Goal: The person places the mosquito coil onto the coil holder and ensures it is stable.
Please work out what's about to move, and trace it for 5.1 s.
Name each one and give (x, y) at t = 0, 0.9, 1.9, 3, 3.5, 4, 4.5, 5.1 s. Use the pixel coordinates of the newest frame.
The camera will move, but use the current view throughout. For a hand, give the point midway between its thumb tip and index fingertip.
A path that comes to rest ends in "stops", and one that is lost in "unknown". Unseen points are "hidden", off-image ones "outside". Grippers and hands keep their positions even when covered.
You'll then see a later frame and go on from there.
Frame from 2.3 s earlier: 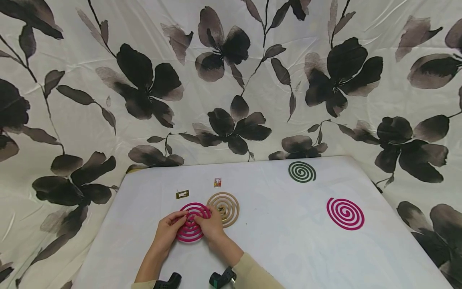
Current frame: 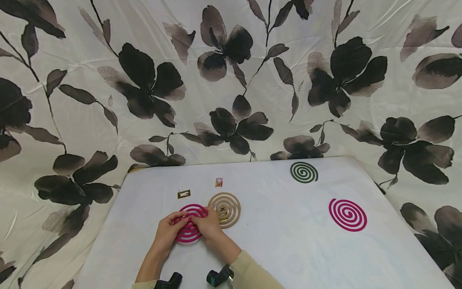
right hand: (189, 213) (189, 214) (189, 214) (190, 216) (195, 219) (201, 223) (209, 225) (218, 220)

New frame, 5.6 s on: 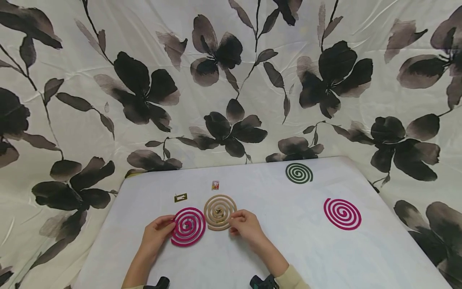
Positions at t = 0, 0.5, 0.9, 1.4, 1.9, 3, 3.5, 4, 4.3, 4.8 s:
left hand: (169, 218) (165, 217) (161, 217) (155, 213) (155, 207) (163, 199) (168, 197) (170, 196) stops
right hand: (224, 217) (236, 211) (248, 205) (263, 199) (277, 197) (299, 192) (314, 189) (335, 197) (347, 203) (358, 210)

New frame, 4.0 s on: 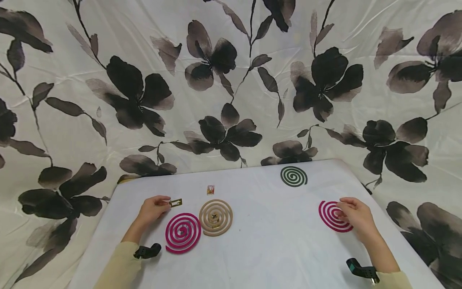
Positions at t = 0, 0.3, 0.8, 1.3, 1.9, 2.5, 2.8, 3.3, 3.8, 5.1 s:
pink mosquito coil: (336, 216) (336, 216) (336, 216) (336, 216) (337, 216) (337, 216) (337, 215) (332, 216) (327, 216) (315, 217)
right hand: (330, 200) (341, 206) (352, 212) (350, 214) (342, 215) (337, 214) (337, 213) (333, 212) (329, 212) (315, 212)

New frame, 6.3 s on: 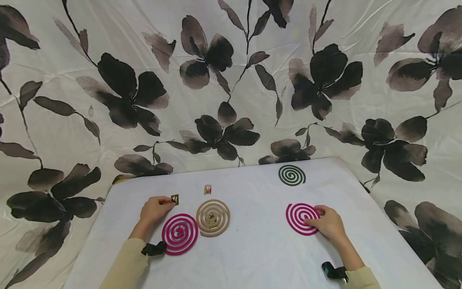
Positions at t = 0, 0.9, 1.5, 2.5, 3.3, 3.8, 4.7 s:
pink mosquito coil: (304, 219) (303, 219) (304, 219) (304, 219) (304, 219) (303, 219) (295, 215)
left hand: (168, 201) (202, 197) (239, 208) (267, 212) (273, 213) (275, 212) (275, 208)
right hand: (303, 213) (303, 214) (304, 211) (305, 209) (305, 209) (304, 209) (298, 205)

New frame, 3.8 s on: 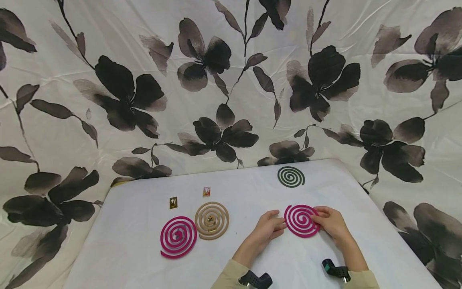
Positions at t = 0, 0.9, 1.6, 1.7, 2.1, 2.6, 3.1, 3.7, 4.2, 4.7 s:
pink mosquito coil: (302, 221) (294, 217) (278, 220) (276, 220) (267, 218) (258, 220) (251, 224) (246, 224) (242, 227) (238, 226)
left hand: (274, 214) (274, 210) (260, 211) (258, 211) (249, 210) (241, 211) (235, 214) (230, 216) (230, 218) (225, 218)
right hand: (304, 211) (297, 207) (282, 210) (280, 210) (269, 210) (258, 210) (249, 210) (240, 206) (231, 209) (234, 210)

